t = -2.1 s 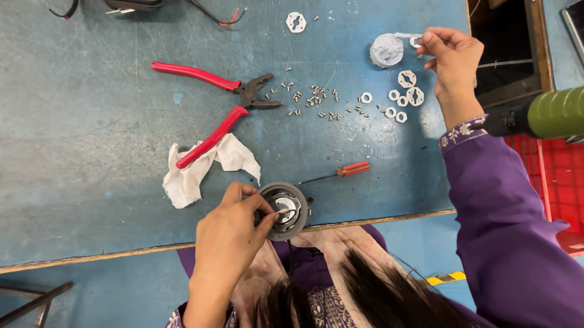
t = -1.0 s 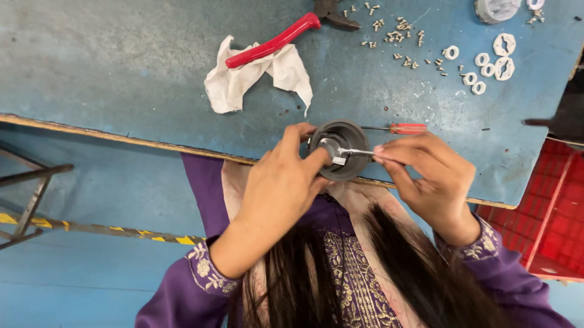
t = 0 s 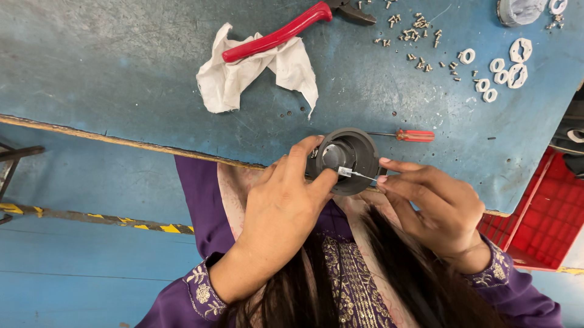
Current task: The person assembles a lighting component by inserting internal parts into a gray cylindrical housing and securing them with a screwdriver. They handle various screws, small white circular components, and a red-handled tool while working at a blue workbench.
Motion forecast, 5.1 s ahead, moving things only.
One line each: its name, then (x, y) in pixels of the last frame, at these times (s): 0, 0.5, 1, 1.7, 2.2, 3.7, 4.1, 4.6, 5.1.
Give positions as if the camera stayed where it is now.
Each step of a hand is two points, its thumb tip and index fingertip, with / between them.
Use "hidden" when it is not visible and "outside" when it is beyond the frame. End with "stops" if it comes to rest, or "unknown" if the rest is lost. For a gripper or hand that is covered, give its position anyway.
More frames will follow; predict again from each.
gray cylindrical housing: (348, 161) (348, 162) (346, 161) (345, 163) (345, 163) (340, 176) (342, 175) stops
thin paste applicator stick: (363, 176) (359, 178) (360, 178) (359, 179) (371, 172) (559, 40) hidden hidden hidden
left hand: (326, 191)/(326, 169) (325, 191)/(326, 168) (322, 186)/(322, 169) (326, 196)/(327, 170) (326, 198)/(327, 169) (318, 205)/(331, 168) (318, 197)/(333, 166) (324, 189)/(329, 167) (324, 191)/(329, 167)
right hand: (384, 182)/(386, 182) (379, 187)/(382, 187) (380, 193)/(380, 191) (380, 196)/(382, 192) (399, 177)/(396, 176) outside (543, 45)/(556, 33) (356, 210)/(354, 173) (357, 196)/(352, 170)

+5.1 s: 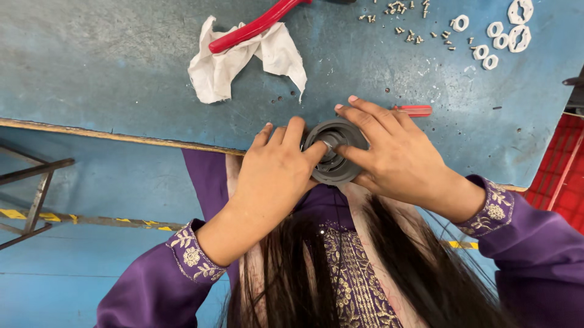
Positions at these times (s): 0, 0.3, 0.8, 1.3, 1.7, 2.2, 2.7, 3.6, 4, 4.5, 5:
gray cylindrical housing: (335, 152) (334, 152) (336, 153) (336, 154) (338, 153) (336, 153) (342, 152) (354, 152) (356, 158) (376, 119) (376, 119)
white slotted holder disc: hidden hidden hidden hidden outside outside outside outside outside (370, 32) (374, 79)
small square LED chip: (328, 145) (327, 144) (329, 145) (329, 145) (336, 146) (336, 147) (350, 149) (352, 156) (353, 162) (371, 129) (371, 129)
left hand: (316, 171)/(317, 146) (315, 169)/(320, 143) (312, 167)/(325, 148) (309, 162)/(318, 146) (308, 168)/(322, 149) (302, 168)/(319, 147) (329, 181)/(341, 127) outside outside (365, 25)/outside (366, 75)/outside
right hand: (348, 174)/(340, 148) (351, 172)/(338, 148) (355, 172)/(345, 152) (360, 172)/(343, 147) (367, 169)/(344, 143) (358, 171)/(343, 148) (350, 177)/(354, 150) (340, 185)/(366, 154) (339, 192)/(368, 162) (360, 174)/(408, 135) (376, 129)/(398, 89)

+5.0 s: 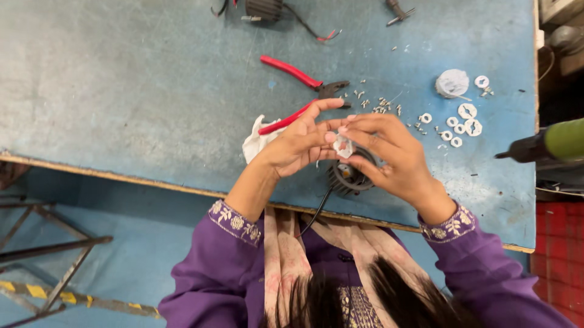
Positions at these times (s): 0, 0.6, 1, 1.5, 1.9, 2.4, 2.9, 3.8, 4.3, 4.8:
gray cylindrical housing: (352, 175) (352, 175) (352, 175) (352, 175) (352, 175) (348, 171) (348, 182) (347, 196) stops
white slotted holder disc: (343, 144) (396, 110) (396, 118) (357, 152) (352, 158) (341, 176) (342, 190) (344, 190) (344, 190) hidden
white cloth rag: (258, 141) (285, 144) (284, 143) (267, 146) stops
left hand: (332, 135)/(341, 102) (270, 155)/(275, 145) (273, 150)/(266, 146) (342, 167)/(342, 144) (348, 169)/(349, 145) (335, 181)/(338, 168) (338, 166)/(338, 165) (324, 213)/(331, 187) (325, 208)/(332, 189) (333, 197)/(334, 188)
right hand: (342, 162)/(342, 132) (408, 120)/(387, 103) (423, 123)/(382, 118) (354, 170)/(372, 108) (350, 177)/(369, 115) (353, 210)/(359, 173) (348, 209)/(353, 181) (360, 214)/(359, 195) stops

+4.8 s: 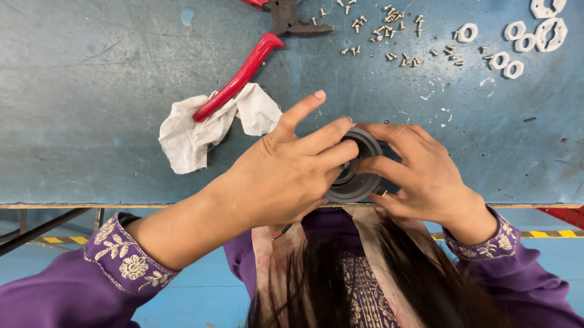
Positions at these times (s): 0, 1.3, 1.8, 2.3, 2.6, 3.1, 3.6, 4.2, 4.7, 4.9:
gray cylindrical housing: (350, 166) (347, 173) (347, 175) (349, 173) (344, 169) (322, 170) (315, 169) (312, 172) (314, 173) (318, 174)
white slotted holder disc: hidden hidden hidden (340, 169) (336, 167) (313, 166) (306, 162) (303, 165) (305, 168) (308, 167)
small red-handled screwdriver: (428, 147) (428, 147) (428, 147) (428, 147) (406, 152) (425, 195) (328, 173) (303, 137) (330, 161) (350, 166)
left hand: (325, 183)/(326, 164) (313, 178)/(316, 160) (320, 176)/(323, 165) (315, 179)/(325, 175) (310, 182)/(313, 173) (295, 193)/(299, 177) (290, 200)/(297, 179) (288, 201)/(292, 183) (289, 203)/(294, 188) (289, 206)/(293, 193)
right hand: (367, 192)/(362, 166) (366, 199)/(359, 173) (368, 199)/(360, 175) (397, 161)/(405, 129) (416, 154)/(416, 140) (453, 201)/(468, 179) (353, 195)/(367, 179) (343, 159)/(352, 136) (363, 181)/(374, 161) (385, 186)/(403, 163)

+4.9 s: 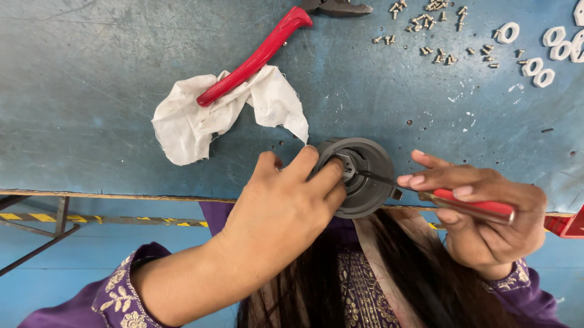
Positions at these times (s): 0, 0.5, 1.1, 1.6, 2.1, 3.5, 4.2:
small red-handled screwdriver: (436, 196) (431, 200) (415, 204) (410, 206) (401, 209) (410, 199) (400, 212)
left hand: (322, 208)/(326, 193) (314, 207)/(333, 185) (321, 209)/(329, 191) (319, 209)/(325, 192) (320, 206)/(323, 191) (319, 206)/(332, 181) (319, 206)/(328, 182)
right hand: (446, 206)/(474, 186) (440, 211)/(462, 195) (411, 219)/(425, 204) (405, 216)/(421, 204) (398, 217)/(411, 208) (408, 210)/(423, 195) (394, 216)/(405, 209)

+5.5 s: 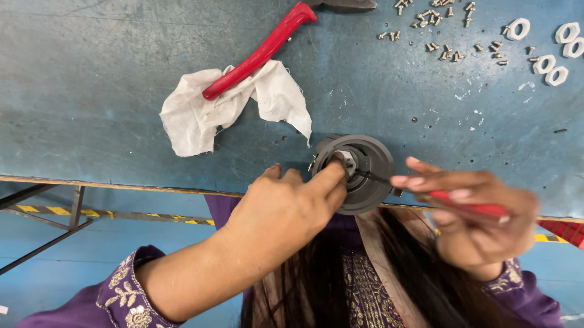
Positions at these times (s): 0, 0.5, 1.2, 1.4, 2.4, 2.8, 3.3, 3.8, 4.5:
small red-handled screwdriver: (434, 195) (417, 191) (412, 190) (411, 191) (406, 194) (428, 194) (421, 195) (414, 191) (549, 162)
left hand: (319, 203)/(326, 187) (317, 195)/(317, 188) (320, 200)/(331, 177) (322, 197)/(334, 171) (326, 189)/(326, 182) (320, 185)/(332, 166) (323, 187)/(326, 173) (327, 191)/(331, 183) (319, 196)/(327, 184)
right hand: (453, 212)/(457, 187) (416, 200)/(433, 184) (406, 197)/(426, 183) (405, 200)/(422, 186) (399, 201)/(421, 188) (426, 214)/(437, 194) (418, 208)/(434, 192) (408, 202)/(424, 188) (561, 175)/(578, 159)

